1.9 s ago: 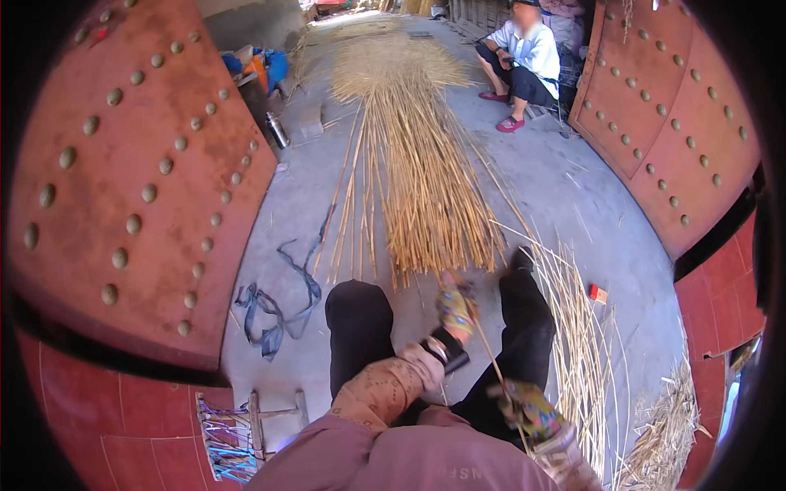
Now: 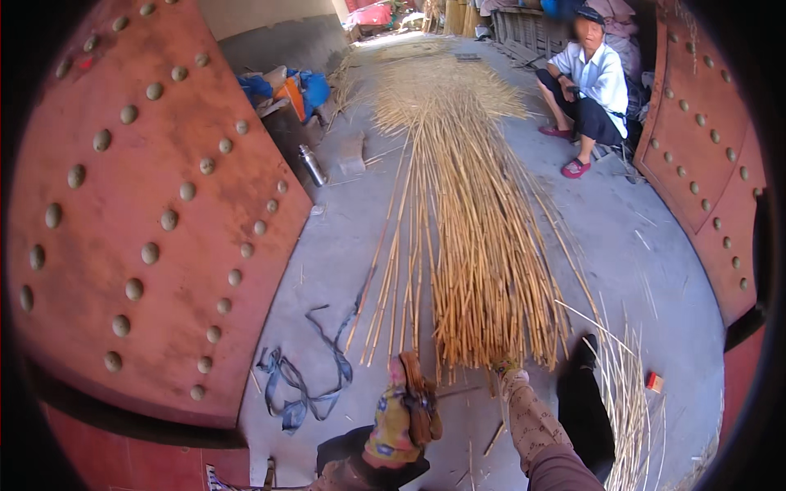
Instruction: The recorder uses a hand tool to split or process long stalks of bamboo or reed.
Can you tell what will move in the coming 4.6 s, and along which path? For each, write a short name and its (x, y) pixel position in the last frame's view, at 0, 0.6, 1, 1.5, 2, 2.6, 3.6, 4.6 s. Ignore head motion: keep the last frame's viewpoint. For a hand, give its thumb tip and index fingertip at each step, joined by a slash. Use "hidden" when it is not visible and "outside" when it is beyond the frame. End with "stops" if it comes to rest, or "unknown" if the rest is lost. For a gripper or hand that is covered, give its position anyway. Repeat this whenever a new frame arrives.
wooden reed splitting tool: (420, 400) (430, 398) (466, 460) outside outside (469, 480) (536, 385) (520, 403)
long reed stalk: hidden (500, 329) (483, 382) (475, 394) (467, 409) (470, 374) (513, 349) (512, 391)
left hand: (392, 367)/(424, 378) (408, 365)/(437, 376) (470, 426)/(488, 437) (444, 471)/(467, 483) (435, 476)/outside (455, 461)/(471, 475) (508, 361)/(539, 374) (490, 379)/(517, 391)
right hand: (501, 361)/(496, 364) (503, 329)/(490, 333) (495, 388)/(478, 394) (485, 335)/(463, 345) (475, 374)/(456, 387) (485, 360)/(462, 364) outside outside

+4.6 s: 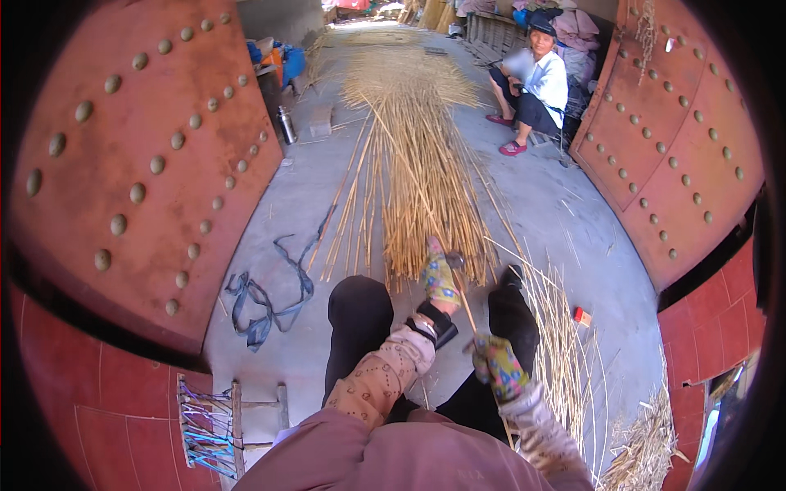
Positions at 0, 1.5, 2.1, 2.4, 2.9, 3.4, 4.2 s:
wooden reed splitting tool: (451, 261) (404, 228) (404, 231) (409, 257) (375, 239) (371, 246) (429, 310)
long reed stalk: (442, 243) (484, 319) hidden hidden hidden hidden hidden
long reed stalk: hidden hidden hidden hidden hidden (421, 266) (430, 240)
left hand: (426, 239)/(447, 252) (371, 210)/(391, 218) (389, 202)/(401, 218) (411, 225)/(414, 242) (362, 218)/(373, 232) (356, 224)/(374, 244) (425, 277)/(434, 299)
right hand: (484, 350)/(473, 355) (525, 421)/(519, 425) (518, 269)/(505, 260) (441, 198)/(423, 205) (433, 294)/(434, 297) (421, 278)/(422, 279) (440, 370)/(430, 377)

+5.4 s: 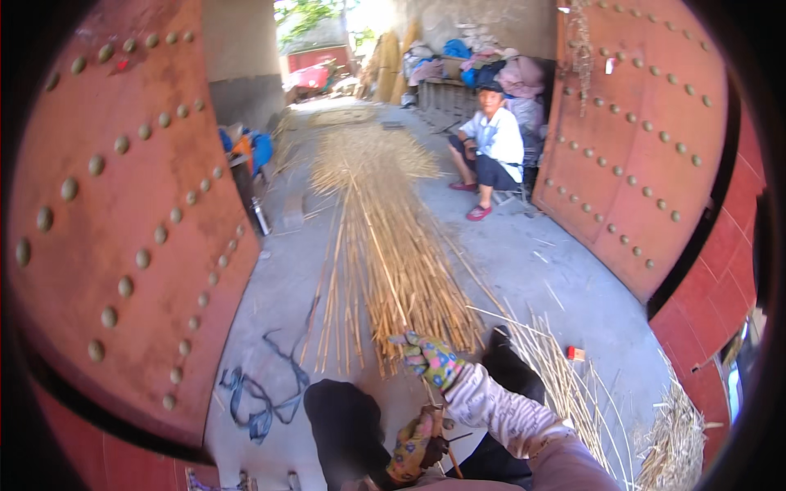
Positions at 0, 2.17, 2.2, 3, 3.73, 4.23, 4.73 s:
wooden reed splitting tool: (434, 439) (452, 428) (452, 429) (428, 332) (453, 320) (430, 313) (440, 337)
long reed stalk: (393, 301) (449, 317) (451, 317) (404, 272) (425, 285) (416, 298) (464, 382)
left hand: (425, 417)/(441, 421) (443, 398)/(453, 410) (443, 399)/(453, 411) (408, 311)/(428, 322) (431, 305)/(454, 313) (410, 298)/(433, 310) (415, 324)/(433, 329)
right hand: (416, 332)/(396, 339) (442, 241)/(436, 246) (448, 241)/(442, 246) (476, 322)/(465, 321) (538, 433)/(522, 441) (547, 458)/(533, 463) (505, 437)/(492, 442)

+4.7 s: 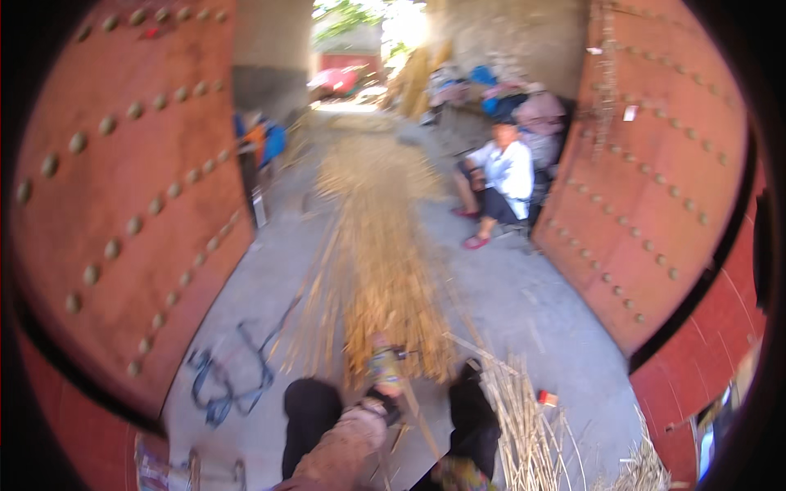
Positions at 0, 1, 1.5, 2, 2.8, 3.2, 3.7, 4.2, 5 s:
wooden reed splitting tool: (395, 356) (428, 395) (415, 381) (425, 368) (364, 324) (348, 338) (343, 348) (374, 370) (487, 437)
long reed stalk: (414, 405) (437, 417) (421, 388) (439, 410) hidden hidden hidden hidden hidden
long reed stalk: hidden hidden hidden hidden hidden hidden hidden (402, 369) (458, 341)
left hand: (371, 339)/(390, 347) (409, 374)/(423, 384) (402, 365)/(417, 379) (408, 347)/(423, 362) (343, 296)/(356, 301) (350, 350)/(341, 321) (328, 325)/(347, 341) (366, 343)/(378, 363) (476, 424)/(494, 435)
right hand: (451, 466)/(437, 469) (464, 451)/(450, 463) outside outside (536, 451)/(549, 437) (427, 380)/(424, 376) (394, 353)/(394, 345) (414, 409)/(401, 414) outside

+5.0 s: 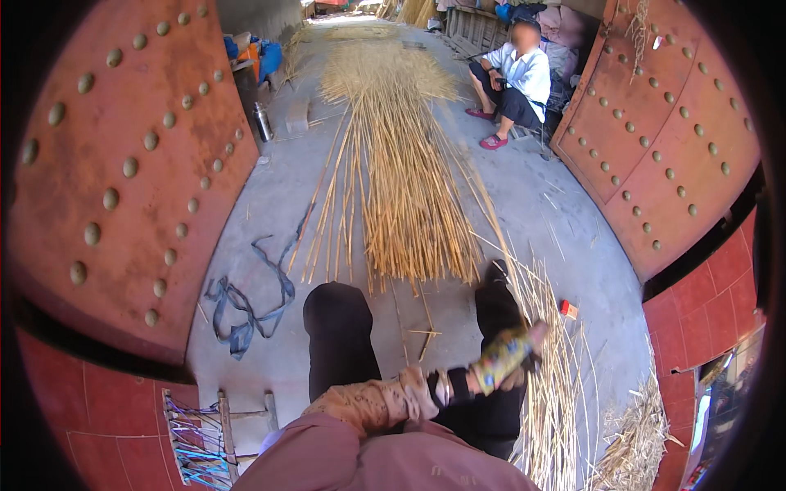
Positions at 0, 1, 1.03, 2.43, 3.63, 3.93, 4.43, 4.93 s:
wooden reed splitting tool: (531, 354) (401, 361) (402, 360) (460, 256) (444, 286) (412, 260) (449, 289) (468, 316)
long reed stalk: (501, 245) (421, 240) (423, 239) (441, 206) (460, 328) (428, 302) (465, 333) (480, 360)
left hand: (521, 339)/(537, 353) (390, 321)/(412, 337) (390, 321)/(413, 336) (441, 228)/(455, 242) (423, 263)/(442, 274) (398, 237)/(417, 251) (432, 269)/(446, 280) (447, 291)/(460, 308)
right hand: (516, 449)/(500, 449) (428, 192)/(413, 200) (430, 193)/(415, 202) (476, 320)/(467, 329) (502, 394)/(483, 401) (484, 392)/(474, 395) (489, 358)/(473, 365) (499, 377)/(482, 387)

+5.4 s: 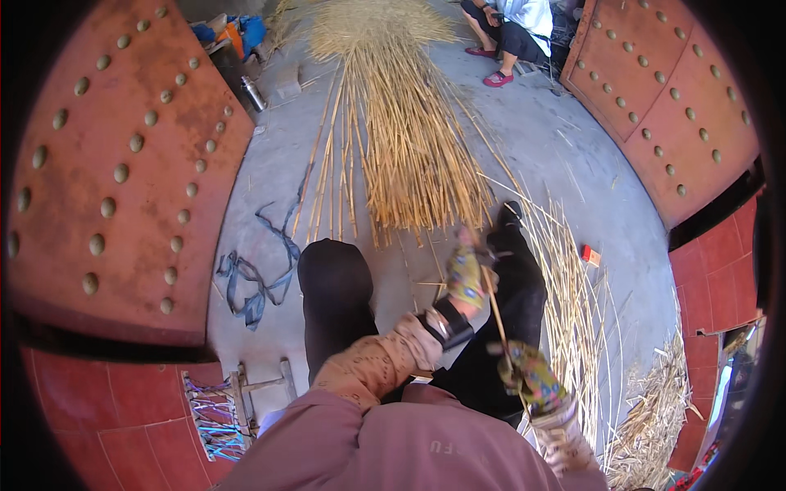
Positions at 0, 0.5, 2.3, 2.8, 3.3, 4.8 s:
wooden reed splitting tool: (484, 260) (368, 167) (412, 286) (390, 325) (388, 312) (455, 213)
long reed stalk: (499, 322) (585, 335) hidden hidden hidden hidden
long reed stalk: hidden hidden (424, 221) (373, 174) (365, 118) (408, 141)
left hand: (458, 223)/(474, 243) (346, 146)/(366, 150) (392, 253)/(415, 279) (360, 284)/(391, 298) (393, 310)/(399, 301) (426, 181)/(453, 200)
right hand: (515, 359)/(496, 359) (577, 387)/(571, 382) (417, 250)/(404, 251) (377, 153)/(364, 167) (389, 196)/(371, 214) (520, 350)/(504, 353)

